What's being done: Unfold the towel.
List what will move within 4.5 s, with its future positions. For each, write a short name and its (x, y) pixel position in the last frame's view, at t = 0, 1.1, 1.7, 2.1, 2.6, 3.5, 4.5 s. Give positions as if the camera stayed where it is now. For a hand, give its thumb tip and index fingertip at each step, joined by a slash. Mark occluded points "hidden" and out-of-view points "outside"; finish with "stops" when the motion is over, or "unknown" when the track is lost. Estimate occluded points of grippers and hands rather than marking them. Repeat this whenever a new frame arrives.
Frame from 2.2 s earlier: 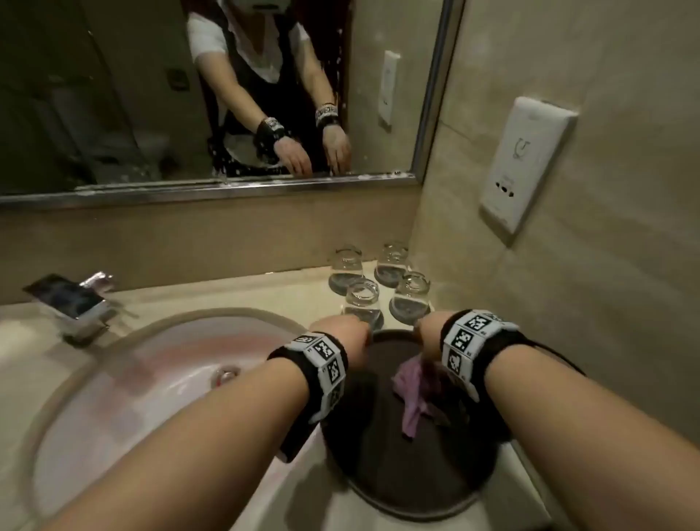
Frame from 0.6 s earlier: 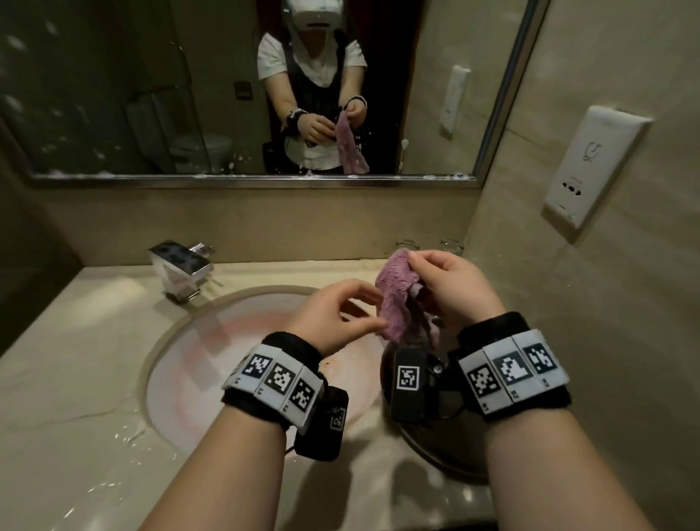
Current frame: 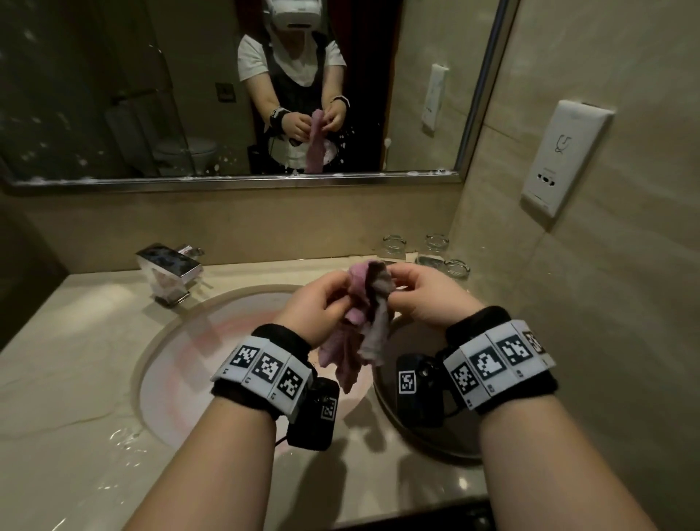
pink towel: (361, 317) (410, 291) (401, 262) (378, 264) (376, 240) (345, 220) (316, 209)
left hand: (351, 296)/(364, 288) (369, 256)/(367, 248) (333, 232)/(336, 229) (349, 198)/(365, 199) (387, 174)/(402, 185) (331, 139)/(338, 138) (255, 114)/(290, 114)
right hand: (384, 303)/(365, 287) (457, 262)/(465, 288) (455, 233)/(454, 221) (432, 300)/(418, 291) (381, 253)/(378, 239) (372, 216)/(359, 220) (366, 216)/(355, 192)

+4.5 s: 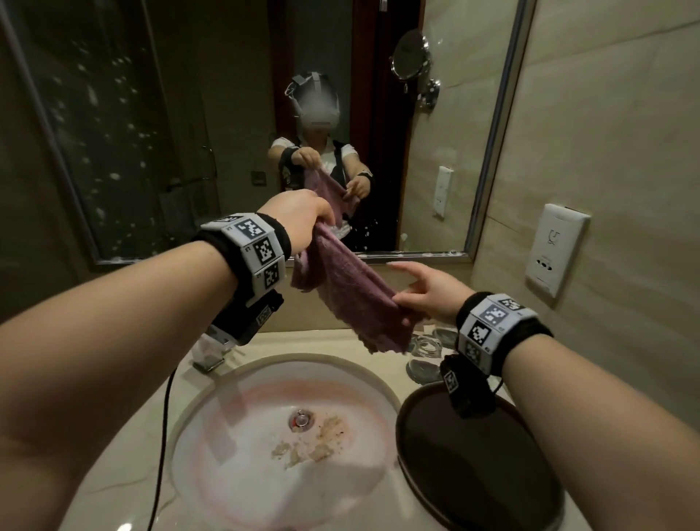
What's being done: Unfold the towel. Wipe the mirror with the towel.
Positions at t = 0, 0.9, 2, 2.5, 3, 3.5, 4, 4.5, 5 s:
pink towel: (352, 290) (404, 219) (429, 78) (445, 60) (463, 41) (462, 22) (453, 70) (448, 82) (440, 107)
left hand: (312, 222)/(335, 221) (364, 191)/(356, 180) (411, 92)/(410, 49) (430, 81)/(433, 36) (451, 64)/(453, 16) (446, 47)/outside (441, 89)/(443, 46) (437, 103)/(437, 61) (424, 130)/(424, 91)
right hand: (392, 296)/(382, 276) (454, 199)/(455, 207) (424, 99)/(442, 61) (436, 86)/(458, 43) (451, 67)/(477, 24) (447, 49)/outside (442, 94)/(467, 55) (438, 103)/(464, 64) (430, 131)/(452, 89)

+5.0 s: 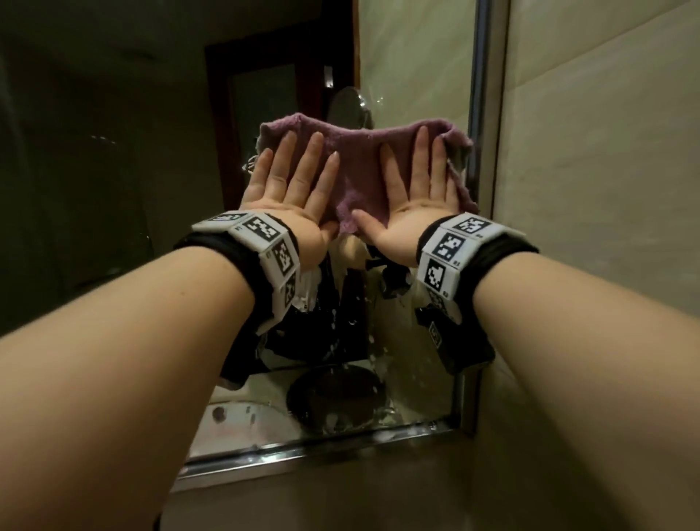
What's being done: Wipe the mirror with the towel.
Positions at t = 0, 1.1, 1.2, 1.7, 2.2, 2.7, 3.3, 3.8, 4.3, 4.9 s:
pink towel: (362, 171) (367, 232) (368, 235) (375, 265) (382, 259) (393, 258) (398, 297) (405, 349) (397, 432) (331, 373)
left hand: (339, 214)/(327, 144) (354, 266)/(337, 197) (354, 268)/(338, 200) (355, 299)/(348, 234) (343, 312)/(343, 255) (362, 293)/(371, 231) (384, 329)/(384, 271) (398, 382)/(397, 325) (379, 474)/(382, 419) (293, 430)/(300, 381)
right hand: (350, 216)/(381, 138) (354, 272)/(389, 209) (355, 274)/(390, 211) (360, 305)/(396, 243) (375, 303)/(397, 222) (380, 299)/(409, 228) (391, 338)/(418, 285) (402, 389)/(422, 338) (398, 459)/(426, 410) (343, 393)/(347, 340)

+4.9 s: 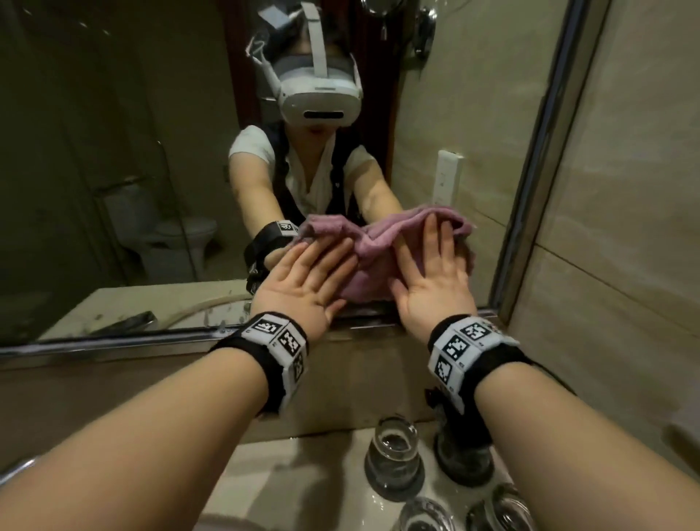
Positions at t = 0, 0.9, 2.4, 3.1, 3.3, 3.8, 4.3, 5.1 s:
pink towel: (377, 254) (421, 321) (448, 285) (341, 317) (316, 321) (255, 258) (257, 284) (215, 322)
left hand: (340, 302)/(344, 262) (392, 355)/(410, 315) (421, 320)/(440, 282) (307, 367)/(307, 341) (273, 372)/(276, 345) (214, 301)/(223, 280) (233, 321)/(222, 265) (192, 367)/(181, 319)
right hand: (389, 273)/(395, 222) (424, 364)/(439, 320) (437, 324)/(462, 291) (336, 363)/(342, 309) (311, 372)/(324, 339) (257, 280)/(251, 224) (267, 326)/(261, 277) (234, 356)/(246, 320)

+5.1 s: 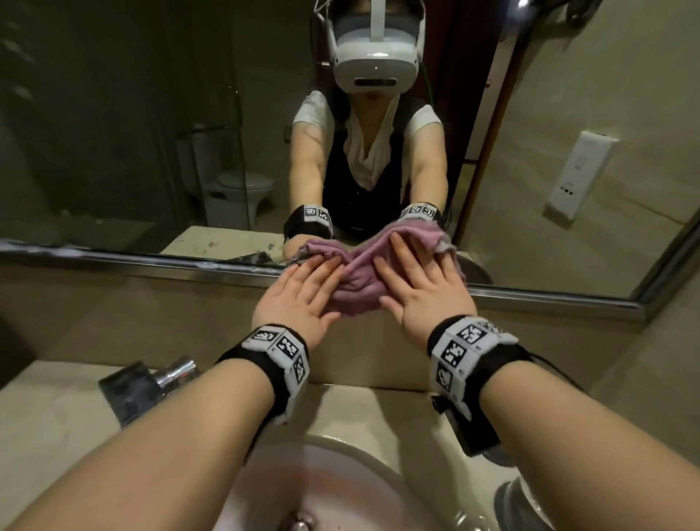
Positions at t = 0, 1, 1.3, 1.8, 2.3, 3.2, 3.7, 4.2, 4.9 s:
pink towel: (366, 268) (307, 271) (308, 274) (239, 214) (223, 257) (148, 240) (132, 246) (23, 248) outside
left hand: (342, 306)/(342, 260) (277, 311)/(278, 256) (274, 311)/(279, 259) (184, 262)/(203, 207) (173, 303)/(195, 253) (102, 278)/(119, 237) (116, 286)/(105, 240) outside outside
right hand: (386, 303)/(385, 273) (311, 320)/(313, 261) (311, 322)/(312, 264) (239, 255)/(242, 210) (229, 324)/(229, 258) (139, 287)/(157, 248) (130, 302)/(127, 247) (48, 314)/(34, 254) (55, 227)/(63, 199)

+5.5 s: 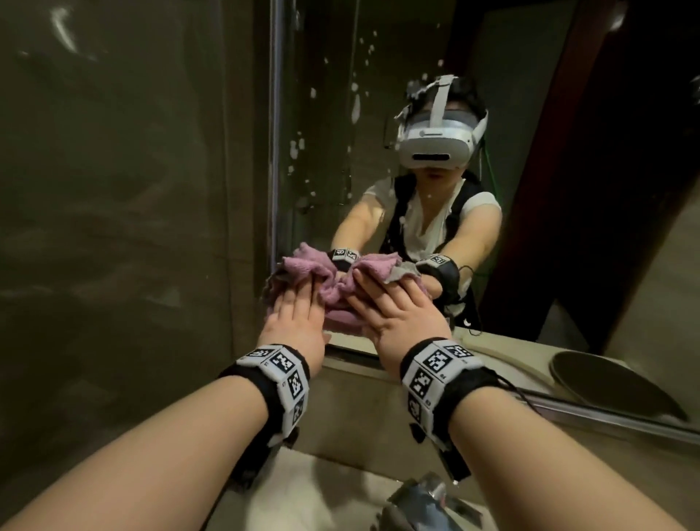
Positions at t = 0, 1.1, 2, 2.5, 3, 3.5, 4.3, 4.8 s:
pink towel: (343, 287) (389, 193) (406, 134) outside outside (332, 47) (306, 176) (302, 267)
left hand: (331, 328)/(317, 277) (386, 225)/(364, 178) (402, 172)/(384, 116) (389, 54)/outside (351, 50)/outside (327, 98)/(307, 44) (293, 212)/(283, 176) (293, 302)/(283, 282)
right hand: (372, 335)/(364, 310) (411, 229)/(409, 166) (412, 171)/(418, 104) (408, 62)/outside (350, 76)/outside (321, 123)/(328, 33) (304, 233)/(301, 167) (305, 305)/(288, 257)

